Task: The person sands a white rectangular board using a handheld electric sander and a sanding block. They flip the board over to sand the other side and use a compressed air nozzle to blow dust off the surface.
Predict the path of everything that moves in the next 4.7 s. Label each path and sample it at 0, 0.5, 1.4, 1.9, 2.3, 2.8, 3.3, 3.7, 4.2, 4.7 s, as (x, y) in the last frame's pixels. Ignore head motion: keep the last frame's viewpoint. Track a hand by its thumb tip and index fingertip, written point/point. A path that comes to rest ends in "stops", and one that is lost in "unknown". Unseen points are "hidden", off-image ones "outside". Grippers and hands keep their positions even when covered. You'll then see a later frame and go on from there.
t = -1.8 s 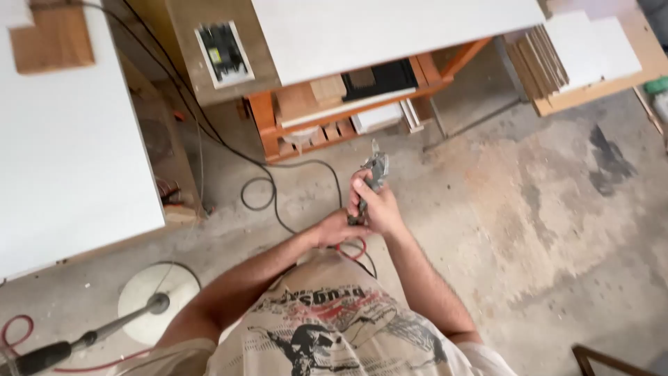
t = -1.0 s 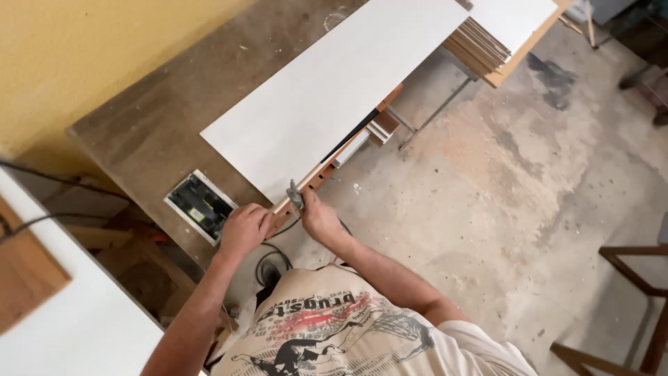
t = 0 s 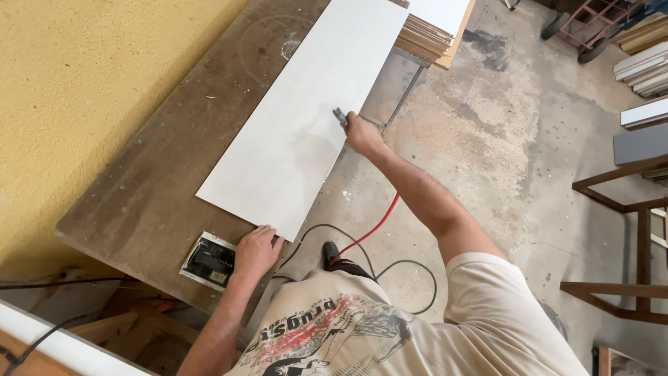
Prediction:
grey metal air blow gun with red hose: (341, 118) (357, 62) (265, 161) (333, 115) (396, 78) (410, 98) (349, 136) (336, 148) (372, 118) (363, 120)
left hand: (283, 239)/(275, 231) (278, 223)/(269, 241) (262, 241)/(253, 229) (260, 238)/(249, 227) (307, 172)/(285, 150) (369, 93)/(353, 78) (366, 136)/(363, 146) (359, 146)/(359, 163) (380, 120)/(377, 134) (373, 124)/(372, 135)
right hand: (341, 125)/(348, 125) (360, 66)/(362, 73) (268, 170)/(275, 168) (335, 125)/(338, 123) (390, 77)/(402, 77) (402, 95)/(393, 100) (367, 106)/(343, 113) (348, 103)/(346, 77) (379, 24)/(382, 6) (339, 1)/outside

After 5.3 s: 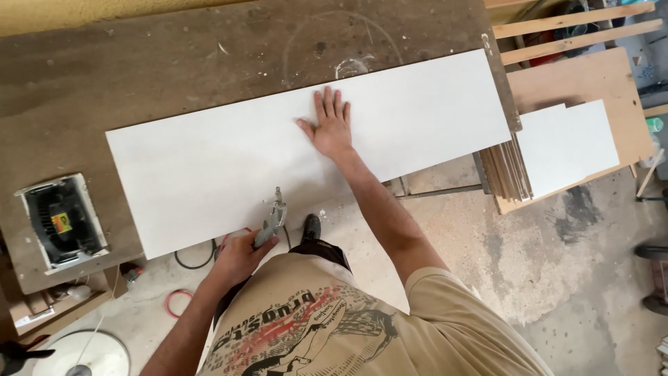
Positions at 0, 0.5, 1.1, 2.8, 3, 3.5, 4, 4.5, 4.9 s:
grey metal air blow gun with red hose: (271, 221) (182, 272) (126, 286) hidden hidden hidden hidden hidden hidden
black hand sanding block: (62, 221) (62, 221) (62, 221) (81, 217) (194, 199) (142, 189) (241, 196) (413, 144) (467, 131)
left hand: (275, 240)/(256, 255) (179, 295)/(165, 302) (126, 306)/(118, 320) unknown
right hand: (297, 120)/(316, 94) (231, 199)/(252, 169) (144, 210)/(157, 172) (64, 222)/(85, 208) (169, 208)/(188, 190) (106, 218)/(142, 186) (223, 194)/(261, 175) (428, 131)/(438, 127) (485, 118)/(491, 116)

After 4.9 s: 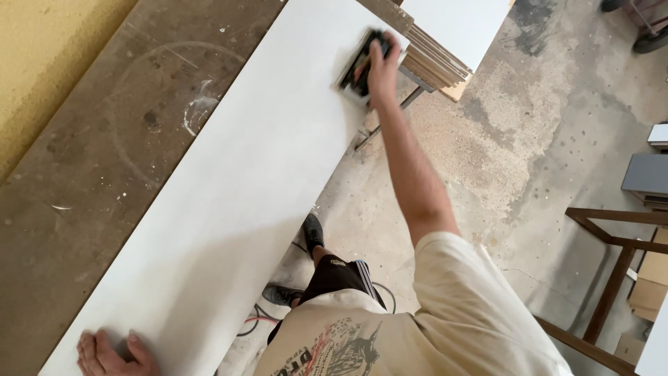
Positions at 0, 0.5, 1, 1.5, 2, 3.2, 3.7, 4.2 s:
black hand sanding block: (368, 66) (274, 204) (316, 99) (288, 94) (203, 203) (241, 92) (294, 24) outside
left hand: (128, 332)/(100, 330) (123, 332)/(94, 329) (127, 335)/(95, 332) (123, 334)/(93, 332) (125, 278)/(116, 268) (118, 274)/(97, 263) (146, 259)/(124, 255) (145, 259)/(125, 256)
right hand: (373, 46)/(379, 36) (265, 196)/(271, 178) (315, 82)/(325, 71) (284, 74)/(293, 63) (198, 180)/(215, 161) (228, 72)/(242, 60) (288, 1)/outside outside

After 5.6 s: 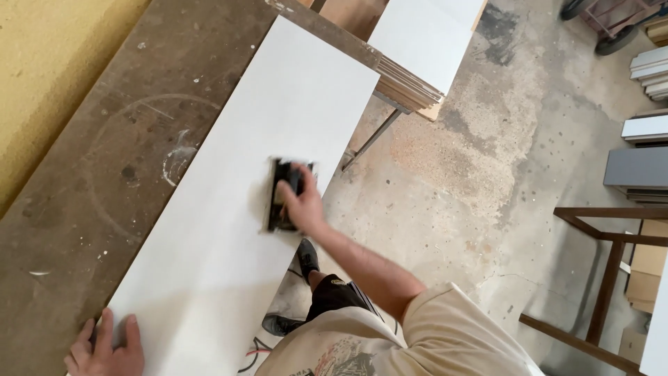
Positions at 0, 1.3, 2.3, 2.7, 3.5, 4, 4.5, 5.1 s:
black hand sanding block: (289, 195) (369, 90) (289, 233) (294, 207) (276, 73) (134, 329) (281, 46) (271, 134)
left hand: (129, 314)/(108, 314) (124, 314)/(112, 309) outside outside outside outside outside outside
right hand: (287, 178)/(295, 161) (372, 77)/(376, 71) (276, 242)/(285, 229) (288, 203)/(297, 190) (264, 50)/(269, 48) (88, 338)/(107, 313) (274, 21)/(281, 23) (257, 116)/(267, 114)

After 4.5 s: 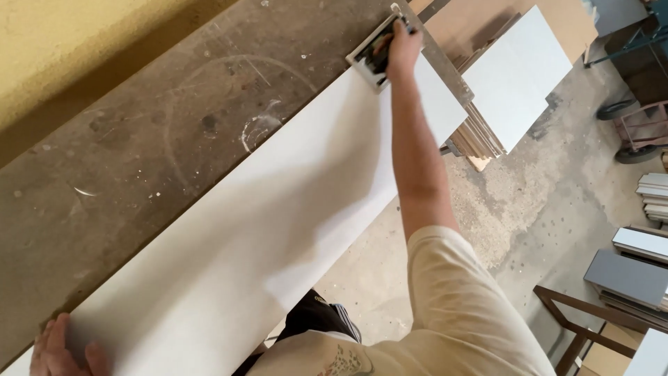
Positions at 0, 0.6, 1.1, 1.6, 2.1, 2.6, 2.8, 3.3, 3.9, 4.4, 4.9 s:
long white rectangular board: (266, 230) (266, 230) (266, 230) (266, 230) (266, 230) (263, 227) (268, 219) (278, 230) (352, 241) (310, 240) (289, 223)
black hand sanding block: (382, 50) (340, 131) (236, 274) outside outside stops
left hand: (89, 338)/(59, 316) (86, 342)/(53, 324) outside outside outside (208, 221)/(186, 194) (237, 196)/(207, 179) (266, 214)/(220, 202) (310, 311)/(271, 262) (368, 349)/(369, 337) (368, 262)/(374, 248)
right hand: (395, 26)/(399, 31) (346, 110)/(352, 110) (222, 273)/(232, 252) outside outside (314, 272)/(309, 274) (315, 271)/(310, 268) (321, 276)/(318, 275) (451, 219)/(443, 209) (394, 191)/(451, 207) (279, 158)/(286, 134)

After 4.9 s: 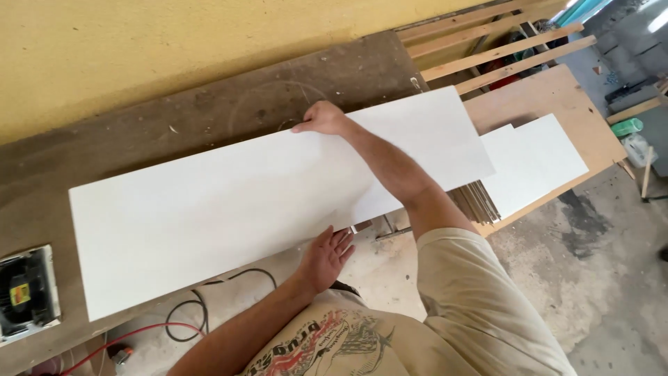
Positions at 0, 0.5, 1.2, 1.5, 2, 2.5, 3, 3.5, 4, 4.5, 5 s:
long white rectangular board: (287, 196) (273, 197) (279, 191) (273, 188) stops
black hand sanding block: (23, 295) (23, 295) (23, 295) (36, 279) (148, 211) (311, 197) (426, 152) (429, 149) (418, 138) (397, 126) (382, 119)
left hand: (332, 227)/(344, 228) (312, 215)/(324, 226) (293, 217)/(297, 220) (59, 272)/(25, 268) (144, 224)/(127, 200) (257, 181)/(260, 170) (234, 141)/(232, 132) stops
right hand: (292, 134)/(305, 126) (270, 135)/(282, 134) (274, 131)/(276, 132) (292, 177)/(293, 180) (171, 239)/(182, 215) (308, 185)/(336, 184) (432, 144)/(446, 144) (434, 142)/(446, 142) (422, 127)/(437, 131) (399, 114)/(415, 117) (385, 111)/(396, 109)

